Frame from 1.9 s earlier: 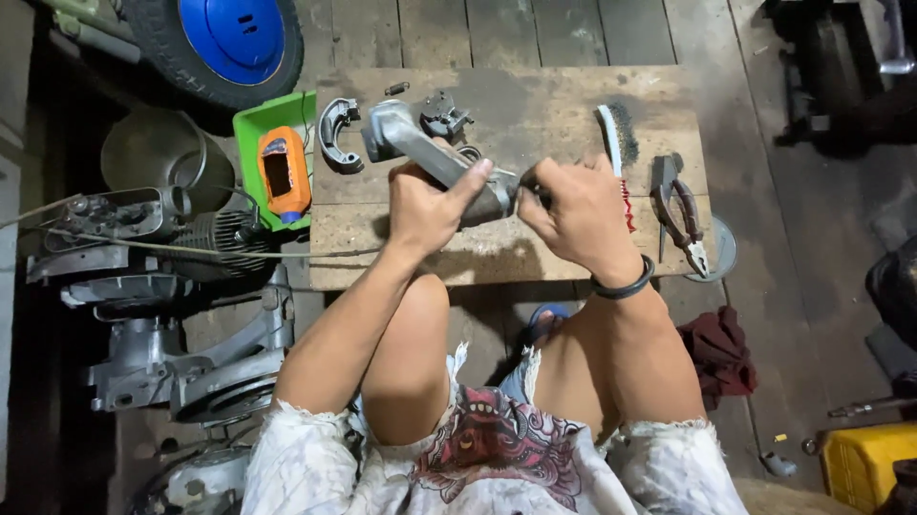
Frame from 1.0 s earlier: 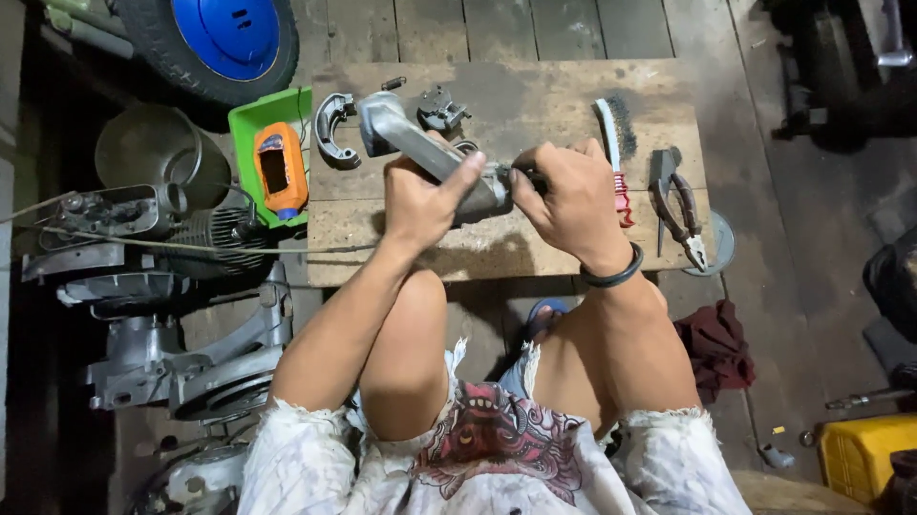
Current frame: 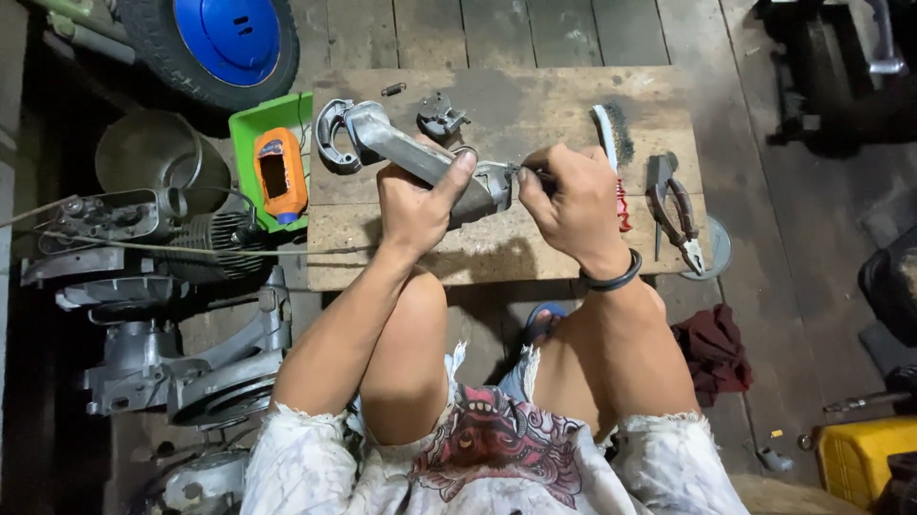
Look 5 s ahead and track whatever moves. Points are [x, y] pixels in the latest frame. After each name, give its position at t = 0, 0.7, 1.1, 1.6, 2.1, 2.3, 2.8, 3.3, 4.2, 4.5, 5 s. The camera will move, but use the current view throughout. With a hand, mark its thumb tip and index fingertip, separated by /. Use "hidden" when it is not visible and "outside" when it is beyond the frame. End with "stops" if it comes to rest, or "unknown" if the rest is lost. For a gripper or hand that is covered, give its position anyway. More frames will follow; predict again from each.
silver cast metal arm: [426, 163] [424, 163] [407, 179] [405, 186] [406, 183] [411, 184] [416, 176] [425, 175] [420, 173] stops
small dark scraping tool: [539, 173] [535, 192] [548, 174] [520, 198] [509, 204] [504, 208] [515, 208] stops
left hand: [477, 157]/[459, 168] [475, 154]/[458, 166] [470, 176]/[453, 166] [458, 183]/[449, 175] [448, 182]/[448, 176] [459, 188]/[455, 179] [464, 177]/[461, 178] [476, 180]/[467, 181] [468, 178]/[460, 184] stops
right hand: [522, 173]/[524, 170] [515, 191]/[522, 189] [534, 178]/[532, 172] [499, 198]/[502, 193] [491, 201]/[490, 196] [486, 204]/[481, 195] [498, 203]/[500, 200] [501, 200]/[506, 196] [496, 205]/[509, 203] [499, 204]/[512, 199] [503, 204]/[505, 194]

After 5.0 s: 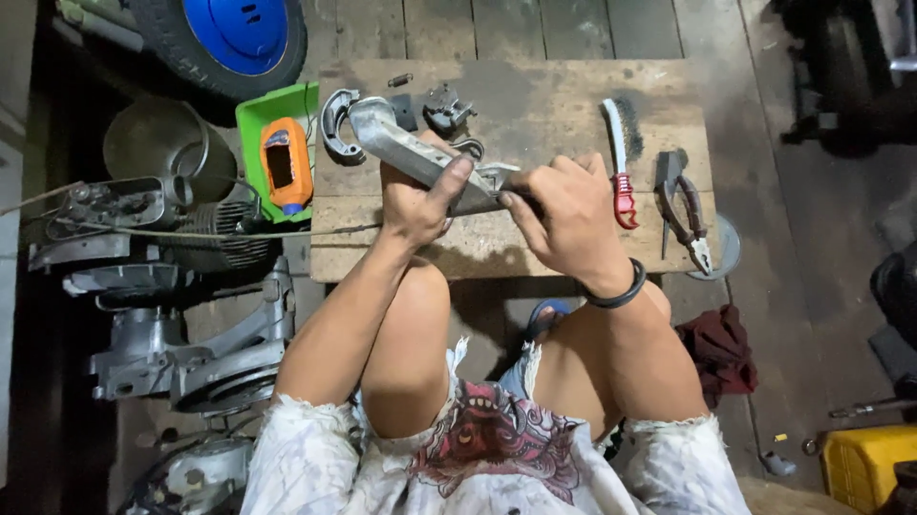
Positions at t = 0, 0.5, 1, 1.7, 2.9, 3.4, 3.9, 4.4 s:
silver cast metal arm: [421, 160] [427, 162] [435, 165] [431, 164] [439, 172] [444, 169] [441, 171] [425, 165]
small dark scraping tool: [523, 195] [525, 190] [526, 188] [529, 192] [523, 193] [525, 190] [521, 190] [592, 157]
left hand: [469, 163]/[461, 167] [474, 163]/[468, 167] [486, 171]/[474, 173] [481, 168]/[469, 170] [494, 177]/[480, 175] [499, 178]/[485, 174] [500, 177]/[486, 174] [477, 168]/[467, 165]
right hand: [507, 196]/[509, 185] [510, 193]/[512, 183] [509, 189]/[513, 180] [513, 195]/[515, 185] [505, 199]/[528, 197] [509, 194]/[513, 186] [509, 194]/[516, 189] [585, 159]/[583, 153]

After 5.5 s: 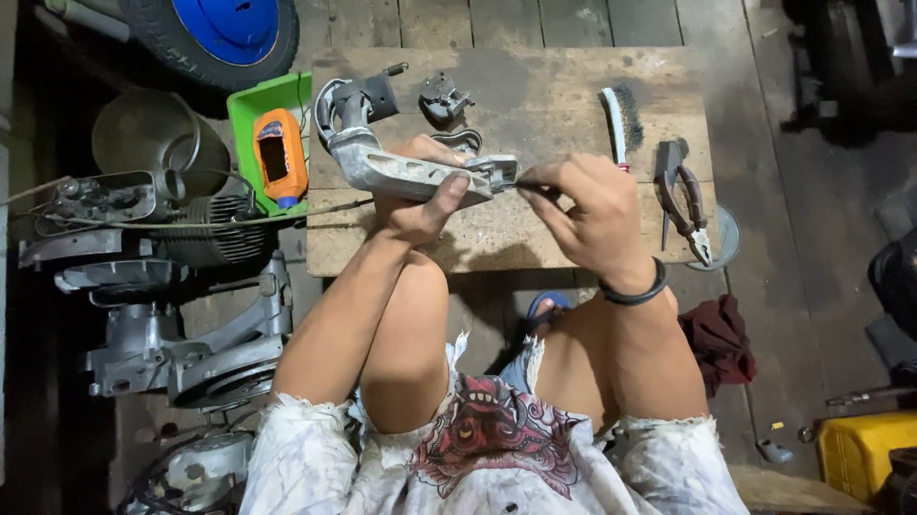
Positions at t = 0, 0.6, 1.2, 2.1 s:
silver cast metal arm: [410, 176] [411, 165] [425, 157] [395, 142]
small dark scraping tool: [533, 186] [529, 186] [534, 184] [507, 190]
left hand: [465, 177]/[458, 167] [467, 164]/[456, 155] [482, 155]/[470, 151] [437, 121]/[431, 139]

